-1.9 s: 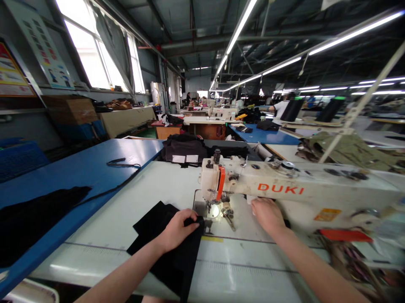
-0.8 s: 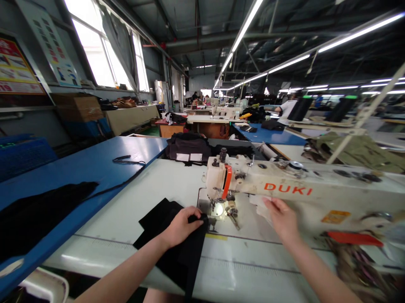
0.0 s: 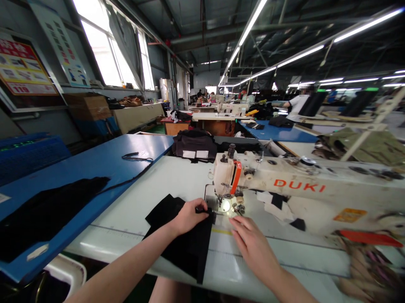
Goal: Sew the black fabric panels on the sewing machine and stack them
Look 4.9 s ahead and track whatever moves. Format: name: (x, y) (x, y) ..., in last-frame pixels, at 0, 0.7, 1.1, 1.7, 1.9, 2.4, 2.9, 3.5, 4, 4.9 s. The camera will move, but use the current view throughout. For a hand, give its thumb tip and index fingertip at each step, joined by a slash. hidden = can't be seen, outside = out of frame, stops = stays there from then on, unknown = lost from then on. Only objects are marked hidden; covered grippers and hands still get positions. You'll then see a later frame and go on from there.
black fabric panel: (182, 236) (188, 239) (187, 236) (188, 237) (189, 236) (189, 237) (188, 238) (190, 232) (191, 230) (190, 233)
left hand: (206, 215)/(206, 212) (214, 218)/(214, 212) (213, 218)/(215, 213) (213, 217)/(214, 212) (212, 216)/(215, 212) (213, 216)/(215, 211) (215, 226)/(221, 222) (216, 226)/(222, 215) (216, 224)/(222, 213) (215, 228)/(223, 217)
right hand: (233, 233)/(225, 223) (230, 237)/(222, 232) (231, 233)/(221, 230) (230, 232)/(222, 231) (231, 231)/(224, 232) (228, 227)/(222, 225) (229, 228)/(222, 224) (226, 225)/(222, 222) (229, 225)/(223, 224) (229, 230)/(222, 229)

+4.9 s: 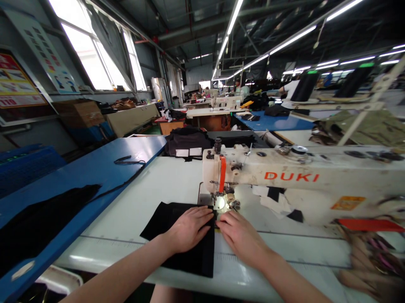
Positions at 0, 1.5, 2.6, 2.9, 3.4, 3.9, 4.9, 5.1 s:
black fabric panel: (182, 236) (185, 240) (189, 226) (189, 223) (189, 223) (189, 223) (186, 221) (185, 221)
left hand: (208, 228)/(217, 216) (209, 213)/(204, 210) (208, 204)/(209, 201) unknown
right hand: (222, 228)/(216, 227) (219, 224)/(217, 222) (219, 212)/(217, 213) (219, 210)/(217, 211) (220, 210)/(217, 211) (221, 213)/(217, 212) stops

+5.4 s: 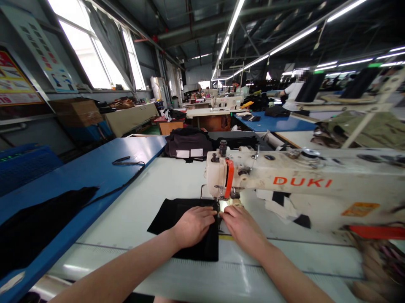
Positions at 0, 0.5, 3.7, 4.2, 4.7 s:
black fabric panel: (187, 227) (187, 223) (196, 141) stops
black fabric panel: hidden hidden (4, 231) outside (116, 239)
left hand: (211, 224)/(216, 223) (210, 219)/(216, 217) (55, 224)/(51, 222) outside (90, 218)/(97, 215)

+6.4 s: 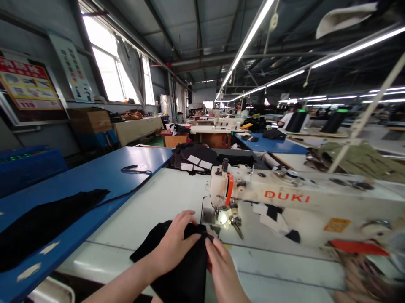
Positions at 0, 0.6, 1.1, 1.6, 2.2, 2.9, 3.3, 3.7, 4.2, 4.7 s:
black fabric panel: (177, 261) (182, 254) (183, 252) (182, 254) (182, 257) (182, 253) (186, 252) stops
small gray fabric patch: hidden hidden (258, 210) (243, 220) (219, 237) (217, 233) stops
left hand: (196, 235)/(198, 227) (205, 229)/(207, 229) (206, 229)/(207, 229) (205, 230)/(206, 229) (204, 227)/(205, 224) (206, 225)/(208, 221) (211, 228)/(213, 224) stops

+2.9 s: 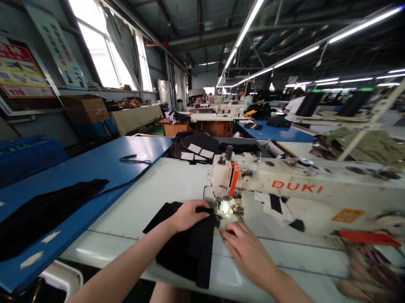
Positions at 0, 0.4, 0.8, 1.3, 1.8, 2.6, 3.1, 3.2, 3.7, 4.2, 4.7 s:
black fabric panel: (184, 242) (188, 240) (188, 241) (186, 241) (187, 242) (187, 241) (191, 223) (191, 222) (191, 222) (192, 216) (193, 213)
left hand: (208, 214)/(210, 211) (213, 217)/(215, 213) (211, 217)/(214, 214) (210, 216)/(212, 213) (210, 216)/(212, 213) (212, 234)/(220, 223) (214, 219)/(220, 211) (214, 218)/(221, 210) (214, 218)/(221, 209) (214, 215)/(220, 208) (214, 211)/(219, 205)
right hand: (229, 240)/(222, 237) (230, 236)/(221, 234) (232, 236)/(224, 235) (233, 236)/(225, 234) (232, 235)/(224, 231) (225, 229)/(219, 227) (225, 215)/(220, 214) (225, 215)/(221, 213) (227, 216)/(222, 217) stops

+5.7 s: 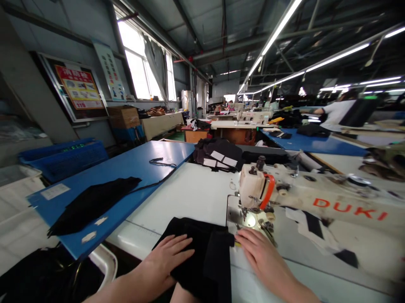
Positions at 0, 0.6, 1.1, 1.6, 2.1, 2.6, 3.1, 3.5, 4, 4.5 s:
black fabric panel: (197, 255) (202, 247) (209, 233) (185, 181) (189, 221) (190, 222) (192, 221) (198, 224) (209, 221) (209, 232)
small gray fabric patch: hidden (224, 278) (221, 266) hidden hidden hidden hidden hidden hidden hidden
small black fabric patch: (315, 225) (315, 225) (315, 225) (315, 225) (315, 224) (319, 222) (279, 250) (257, 262) (254, 266) (259, 272)
left hand: (173, 274)/(196, 252) (181, 218)/(187, 212) (176, 226)/(181, 228) (168, 196)/(171, 188) (199, 246)/(210, 239) (193, 249)/(210, 239) (201, 244)/(209, 239) (210, 247)/(220, 243) (225, 248)/(235, 238) (234, 260)/(243, 246)
right hand: (247, 247)/(234, 237) (225, 241)/(223, 227) (226, 234)/(227, 227) (216, 241)/(214, 231) (318, 229)/(311, 222) (332, 232)/(315, 221) (287, 257)/(276, 241) (258, 273)/(250, 262) (262, 288)/(253, 260) (265, 286)/(255, 262)

